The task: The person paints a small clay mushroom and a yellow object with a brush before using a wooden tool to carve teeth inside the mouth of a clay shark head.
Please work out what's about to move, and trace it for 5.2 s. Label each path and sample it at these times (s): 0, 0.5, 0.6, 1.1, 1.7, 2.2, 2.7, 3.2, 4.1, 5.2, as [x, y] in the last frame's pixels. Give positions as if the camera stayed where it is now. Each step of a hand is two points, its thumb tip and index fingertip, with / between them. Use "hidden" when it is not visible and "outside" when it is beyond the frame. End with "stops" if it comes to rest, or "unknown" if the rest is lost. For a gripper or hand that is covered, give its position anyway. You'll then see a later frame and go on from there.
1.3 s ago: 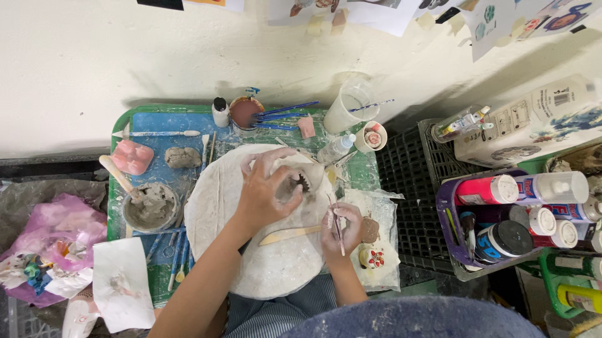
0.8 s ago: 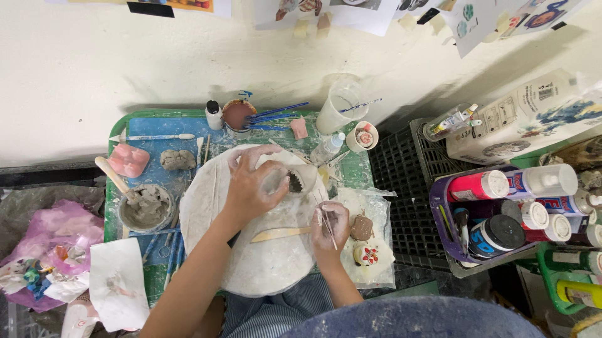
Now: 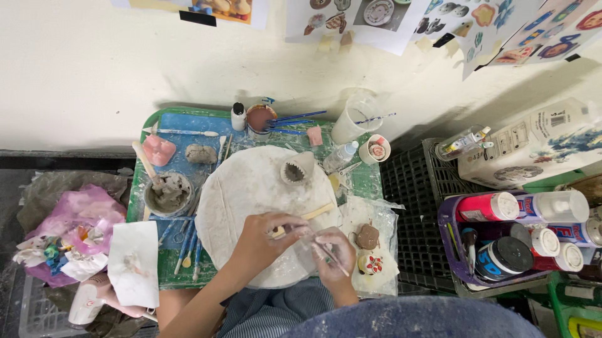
wooden modeling knife: [305, 219] [294, 185] stops
pink-handled carving tool: [330, 256] [319, 240] [330, 225] [280, 240] [302, 213] [298, 191] [277, 192] [258, 217] stops
left hand: [302, 233]/[303, 219] [236, 228]/[237, 220] [234, 236]/[235, 228] [230, 230]/[228, 223] [219, 205]/[218, 195] [227, 197]/[223, 184] [228, 200]/[225, 187] [229, 205]/[228, 192] [216, 204]/[215, 199] [169, 255]/[168, 245]
right hand: [313, 245]/[321, 240] [304, 223]/[309, 220] [319, 214]/[324, 207] [271, 237]/[271, 224] [288, 214]/[290, 207] [289, 192]/[293, 184] [270, 192]/[274, 185] [286, 220]/[276, 206] [324, 129]/[326, 116] [433, 252]/[428, 242]

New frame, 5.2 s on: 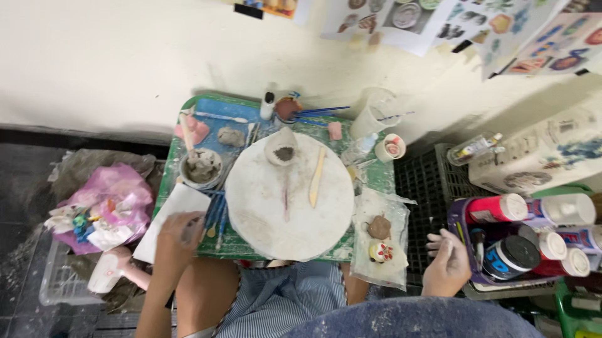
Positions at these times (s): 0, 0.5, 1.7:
left hand: [201, 223]/[200, 214] [227, 230]/[224, 218] [263, 224]/[264, 214]
right hand: [447, 240]/[443, 231] [340, 237]/[351, 224] [383, 218]/[383, 215]

